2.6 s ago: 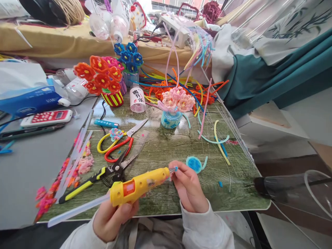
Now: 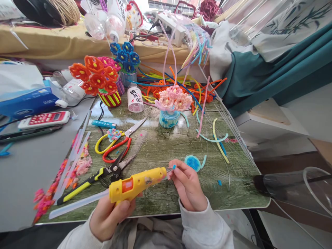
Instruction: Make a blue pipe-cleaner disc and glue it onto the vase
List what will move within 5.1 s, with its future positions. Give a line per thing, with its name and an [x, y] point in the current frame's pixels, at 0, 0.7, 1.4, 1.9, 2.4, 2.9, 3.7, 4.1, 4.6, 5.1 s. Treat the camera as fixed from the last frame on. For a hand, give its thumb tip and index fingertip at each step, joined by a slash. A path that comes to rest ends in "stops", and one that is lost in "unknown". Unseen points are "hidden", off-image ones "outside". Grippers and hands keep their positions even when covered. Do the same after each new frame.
yellow hot glue gun: [135, 185] [164, 169] [164, 157] stops
blue pipe-cleaner disc: [192, 163] [192, 163] [192, 163] [192, 163] [192, 163] [191, 162] [187, 161] stops
small blue pipe-cleaner piece: [174, 167] [201, 170] [201, 166] [199, 164] [198, 165] hidden hidden hidden hidden hidden
left hand: [126, 201]/[139, 199] [155, 186]/[158, 165] [190, 158]/[191, 137] [189, 157]/[191, 139] [189, 157]/[192, 140] [187, 158]/[190, 149] [193, 156]/[191, 162] [193, 156]/[191, 163] [194, 168]/[193, 163] [191, 169]/[192, 162]
right hand: [174, 168]/[172, 167] [203, 173]/[201, 175] [198, 165]/[197, 167] [196, 163]/[196, 165] [195, 163]/[195, 165] [201, 165]/[203, 155] [195, 162]/[196, 154] [198, 162]/[196, 154] [194, 163]/[196, 153] unknown

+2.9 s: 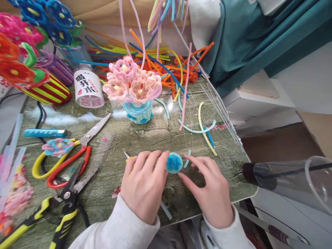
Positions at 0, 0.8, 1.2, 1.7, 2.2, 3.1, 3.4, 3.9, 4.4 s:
left hand: [165, 166]/[168, 154] [173, 160]/[172, 168] [173, 160]/[172, 168] [173, 180]/[174, 171] [171, 177]/[173, 167] [175, 177]/[173, 166] [175, 176]/[174, 166] [172, 181]/[175, 171] [174, 170]/[174, 170]
right hand: [183, 171]/[185, 157] [177, 168]/[178, 155] [179, 167]/[178, 155] [175, 169]/[178, 155] unknown

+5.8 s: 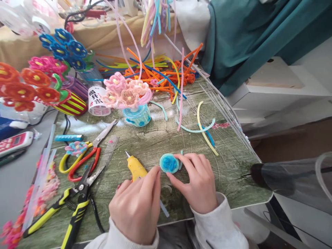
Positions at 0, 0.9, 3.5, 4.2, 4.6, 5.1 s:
yellow hot glue gun: [137, 170] [139, 178] [94, 223] [90, 224] [96, 220] [96, 220]
left hand: [159, 175]/[159, 169] [131, 195]/[127, 180] [75, 244]/[104, 221] outside/[100, 223] [81, 248]/[102, 236] outside/[100, 236]
right hand: [169, 169]/[174, 157] [176, 166]/[175, 167] [133, 185]/[140, 183] stops

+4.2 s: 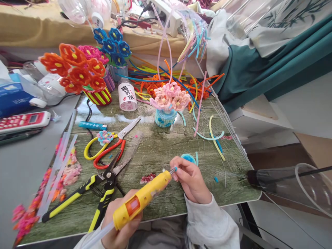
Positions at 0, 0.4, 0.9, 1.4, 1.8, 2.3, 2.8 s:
yellow hot glue gun: [142, 199] [142, 198] [142, 198] [143, 198] [143, 198] [151, 208] [161, 193]
small blue pipe-cleaner piece: [176, 169] [176, 169] [176, 169] [176, 169] [177, 169] [188, 168] [197, 162]
left hand: [138, 218]/[156, 197] [138, 218]/[152, 210] [140, 222]/[147, 211] unknown
right hand: [175, 171]/[174, 171] [175, 170]/[175, 171] [175, 170]/[175, 171] [175, 170]/[175, 171] [175, 170]/[175, 171] [188, 171]/[189, 173] [198, 164]/[198, 167]

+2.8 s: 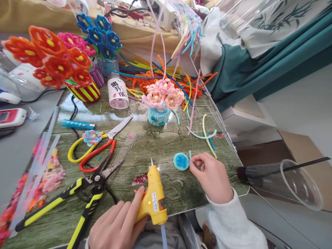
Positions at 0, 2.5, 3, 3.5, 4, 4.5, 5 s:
yellow hot glue gun: [154, 195] [148, 168] stops
blue pipe-cleaner disc: [181, 161] [181, 161] [181, 161] [181, 161] [189, 172] [188, 179] [202, 193]
left hand: [143, 212]/[142, 189] outside unknown
right hand: [191, 163]/[191, 166] [190, 163]/[189, 165] [190, 162]/[189, 165] [196, 165]/[196, 160] [200, 167]/[196, 160] [196, 182]/[193, 172] [207, 206]/[202, 189]

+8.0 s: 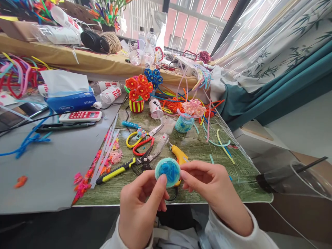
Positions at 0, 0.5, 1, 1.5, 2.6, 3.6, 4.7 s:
blue pipe-cleaner disc: [168, 172] [170, 175] [169, 175] [170, 173] [192, 174] stops
left hand: [169, 177]/[169, 187] [171, 182]/[171, 190] [170, 180]/[170, 186] [171, 177]/[170, 185] [188, 173]/[193, 189] [188, 176]/[194, 182] [189, 180]/[197, 182]
right hand: [177, 174]/[176, 172] [176, 176]/[177, 181] [177, 176]/[177, 182] [185, 180]/[183, 181] [195, 186]/[192, 161] [201, 173]/[200, 174] [202, 175]/[201, 179]

